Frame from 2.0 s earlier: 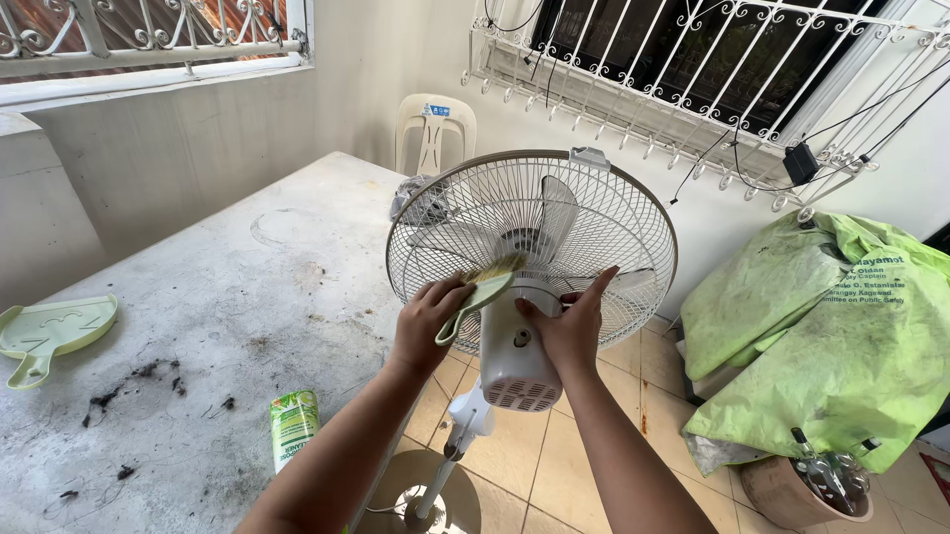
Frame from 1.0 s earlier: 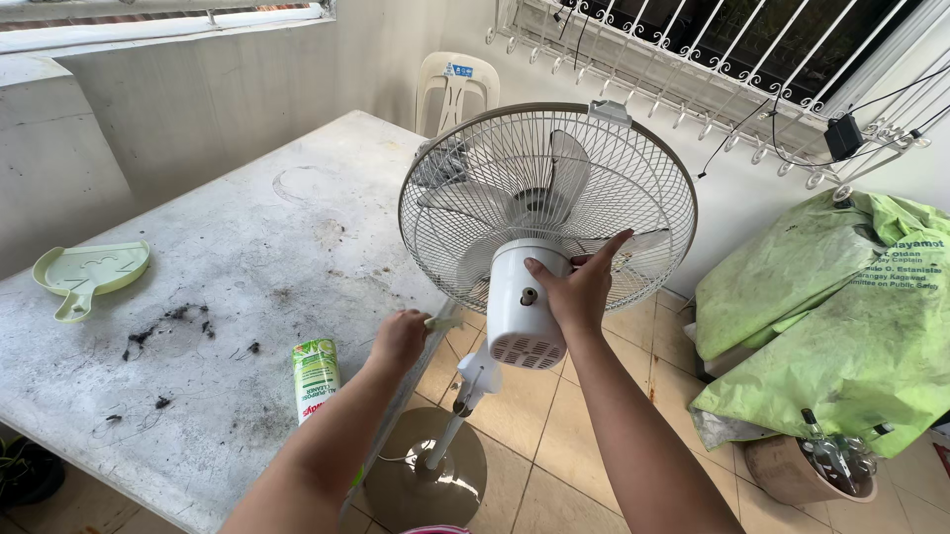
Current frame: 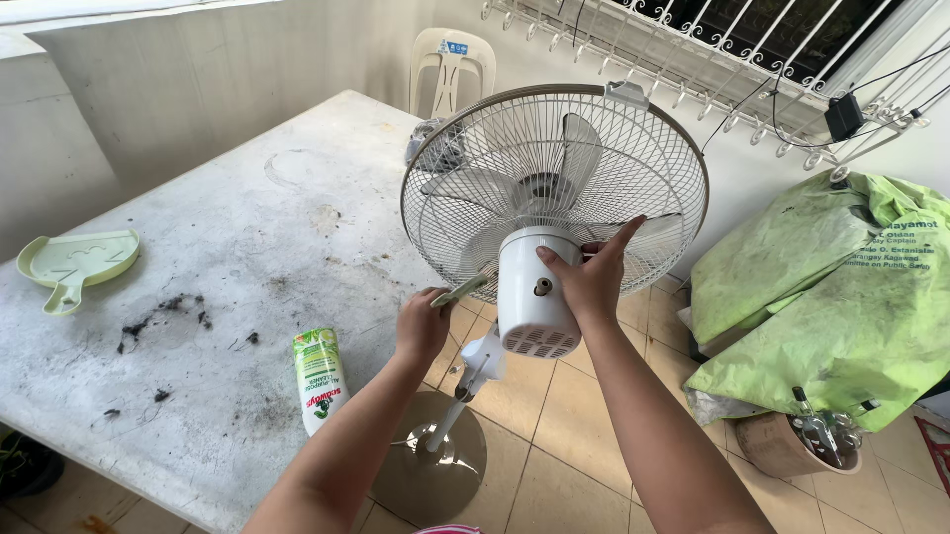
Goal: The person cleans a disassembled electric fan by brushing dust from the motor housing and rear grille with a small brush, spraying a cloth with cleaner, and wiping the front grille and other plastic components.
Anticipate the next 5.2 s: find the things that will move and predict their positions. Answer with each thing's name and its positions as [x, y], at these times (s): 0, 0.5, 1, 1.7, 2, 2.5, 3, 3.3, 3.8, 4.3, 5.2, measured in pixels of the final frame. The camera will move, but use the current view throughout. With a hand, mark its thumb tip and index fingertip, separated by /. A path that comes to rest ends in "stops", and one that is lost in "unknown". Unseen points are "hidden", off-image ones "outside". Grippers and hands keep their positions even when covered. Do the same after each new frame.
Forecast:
small pale green hand brush with yellow bristles: [465, 288] [356, 207] [381, 250] [366, 201] [561, 112] [381, 198] [594, 179] [461, 76] [504, 99] [577, 155] [540, 208]
left hand: [452, 300]/[450, 296] [370, 222]/[368, 224] [385, 259]/[395, 274] [367, 198]/[363, 219] [556, 136]/[533, 153] [385, 197]/[378, 205] [559, 217]/[566, 191] [459, 96]/[446, 113] [495, 138]/[485, 143] [528, 184]/[552, 160] [502, 222]/[515, 212]
right hand: [542, 251]/[646, 223] [538, 253]/[641, 223] [536, 256]/[635, 224] [528, 253]/[632, 223] [525, 256]/[632, 221] [529, 268]/[643, 236] [532, 258]/[636, 224] [524, 265]/[631, 224] [518, 263]/[624, 223] [517, 258]/[621, 218] [519, 255]/[619, 216]

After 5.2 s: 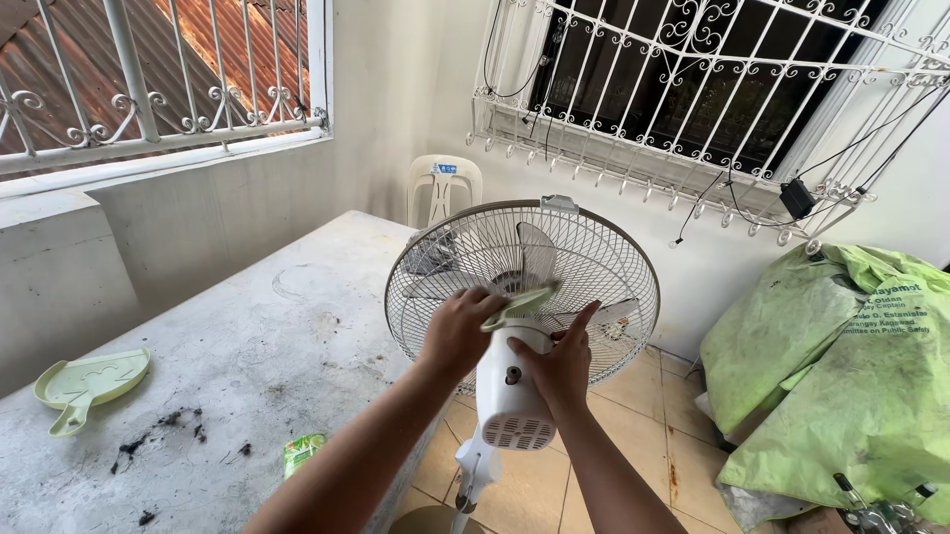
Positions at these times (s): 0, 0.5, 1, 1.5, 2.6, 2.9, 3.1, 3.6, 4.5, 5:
small pale green hand brush with yellow bristles: [525, 301] [420, 329] [460, 339] [462, 356] [404, 398] [413, 397] [439, 413] [421, 394] [450, 413] [438, 406]
left hand: [492, 315]/[504, 306] [412, 345]/[414, 341] [442, 363]/[447, 343] [436, 377]/[438, 355] [412, 400]/[412, 410] [419, 404]/[422, 412] [431, 404]/[437, 412] [408, 394]/[411, 405] [438, 436]/[451, 417] [441, 423]/[443, 414]
right hand: [511, 345]/[600, 306] [512, 342]/[603, 306] [516, 342]/[606, 309] [511, 342]/[598, 306] [523, 346]/[611, 317] stops

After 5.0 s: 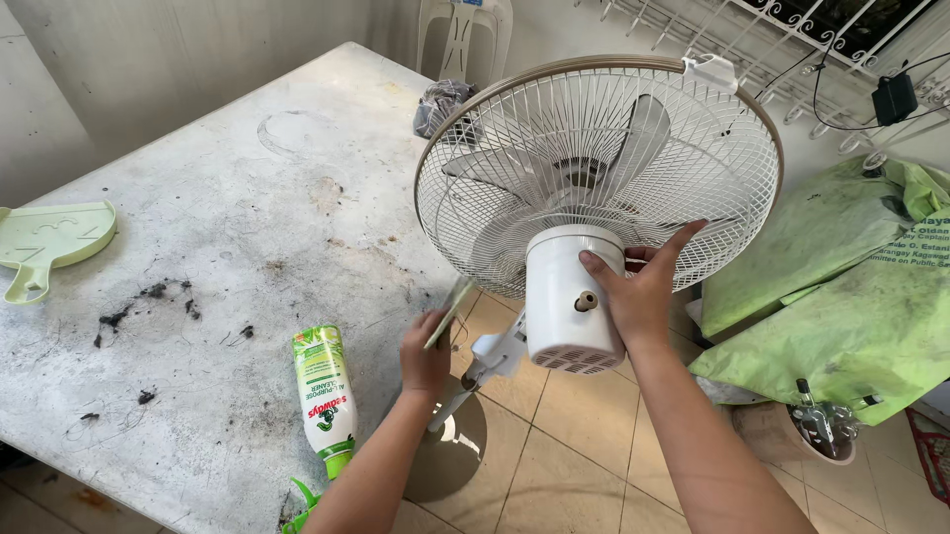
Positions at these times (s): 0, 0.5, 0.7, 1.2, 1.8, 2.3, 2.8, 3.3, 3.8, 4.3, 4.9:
small pale green hand brush with yellow bristles: [451, 310] [472, 303] [499, 291] [500, 304] [456, 314] [682, 319] [713, 343] [627, 335] [595, 344] [572, 328] [605, 335]
left hand: [456, 329]/[457, 318] [452, 333]/[460, 310] [480, 315]/[490, 288] [482, 327]/[493, 307] [450, 333]/[450, 326] [662, 348]/[662, 324] [694, 395]/[702, 327] [673, 356]/[619, 279] [666, 347]/[609, 274] stops
right hand: [584, 254]/[708, 226] [579, 254]/[700, 223] [579, 256]/[701, 224] [587, 262]/[710, 235] [590, 258]/[707, 230] [723, 343]/[670, 338] [734, 368]/[710, 366] [634, 360]/[635, 357] [612, 383]/[612, 375] [592, 358]/[595, 353] [614, 352]/[616, 352]

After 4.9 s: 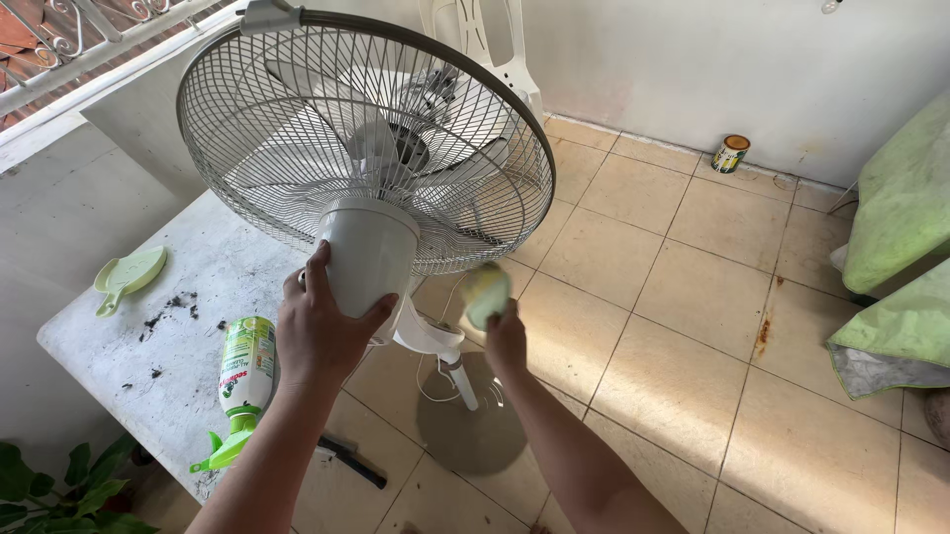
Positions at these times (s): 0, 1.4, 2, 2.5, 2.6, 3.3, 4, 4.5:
small pale green hand brush with yellow bristles: [485, 294] [410, 294] [469, 274] [488, 310] [429, 291] [468, 292] [511, 313] [508, 307]
right hand: [493, 310]/[501, 310] [420, 303]/[419, 302] [474, 309]/[473, 305] [490, 321]/[497, 318] [447, 313]/[454, 314] [474, 317]/[476, 312] [512, 351]/[524, 336] [502, 337]/[505, 324]

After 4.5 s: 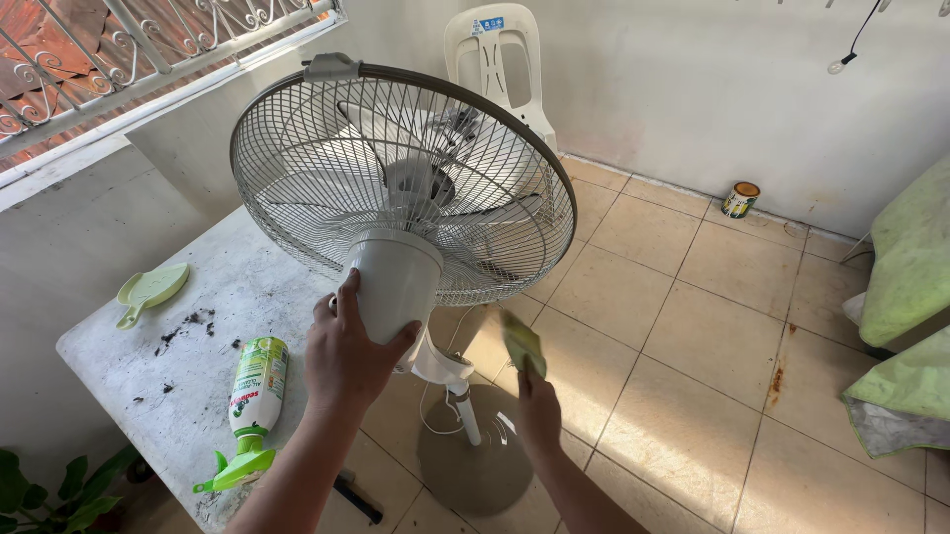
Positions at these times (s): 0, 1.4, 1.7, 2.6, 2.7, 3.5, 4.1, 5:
small pale green hand brush with yellow bristles: [522, 344] [489, 340] [442, 326] [441, 321] [468, 331] [467, 359] [440, 322] [432, 324]
left hand: [415, 326]/[348, 267] [419, 333]/[353, 275] [417, 333]/[352, 275] [425, 322]/[360, 275] [425, 320]/[361, 273] [427, 320]/[363, 273] [428, 324]/[366, 275] [423, 319]/[360, 269]
right hand: [515, 374]/[518, 361] [505, 366]/[509, 361] [449, 341]/[457, 331] [462, 328]/[456, 334] [487, 347]/[476, 342] [484, 370]/[491, 389] [435, 323]/[441, 337] [438, 319]/[451, 340]

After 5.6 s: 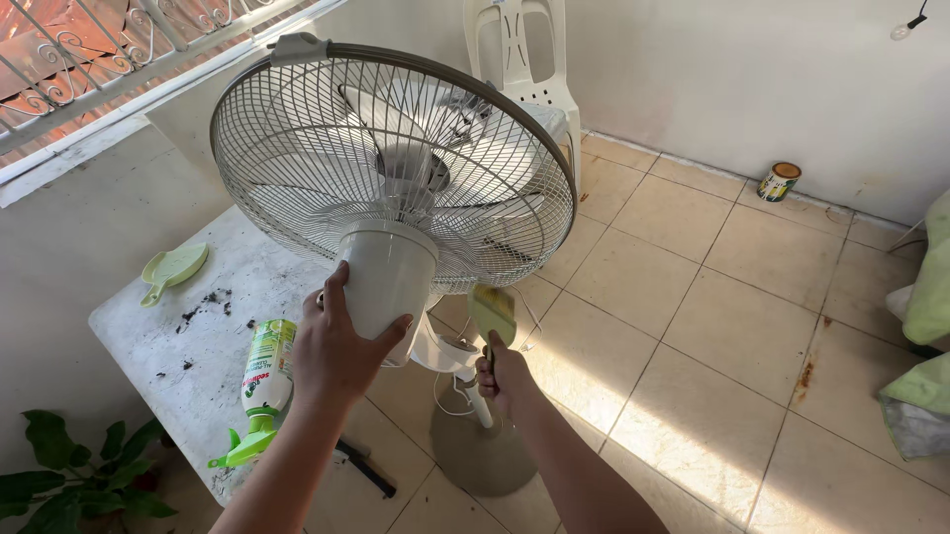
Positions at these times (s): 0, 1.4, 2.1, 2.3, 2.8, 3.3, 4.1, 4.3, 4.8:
small pale green hand brush with yellow bristles: [493, 314] [479, 331] [483, 302] [495, 289] [520, 211] [371, 212] [219, 275] [277, 275] [349, 300]
left hand: [408, 322]/[337, 265] [401, 333]/[327, 266] [403, 328]/[328, 265] [400, 325]/[327, 262] [405, 323]/[326, 256] [298, 318]/[268, 264] [230, 299]/[182, 264] [279, 303]/[271, 277] [331, 320]/[344, 289]
right hand: [492, 332]/[489, 355] [492, 357]/[500, 349] [497, 339]/[512, 335] [515, 332]/[525, 325] [537, 270]/[550, 271] [415, 286]/[413, 265] [307, 319]/[301, 270] [332, 303]/[326, 261] [341, 303]/[336, 267]

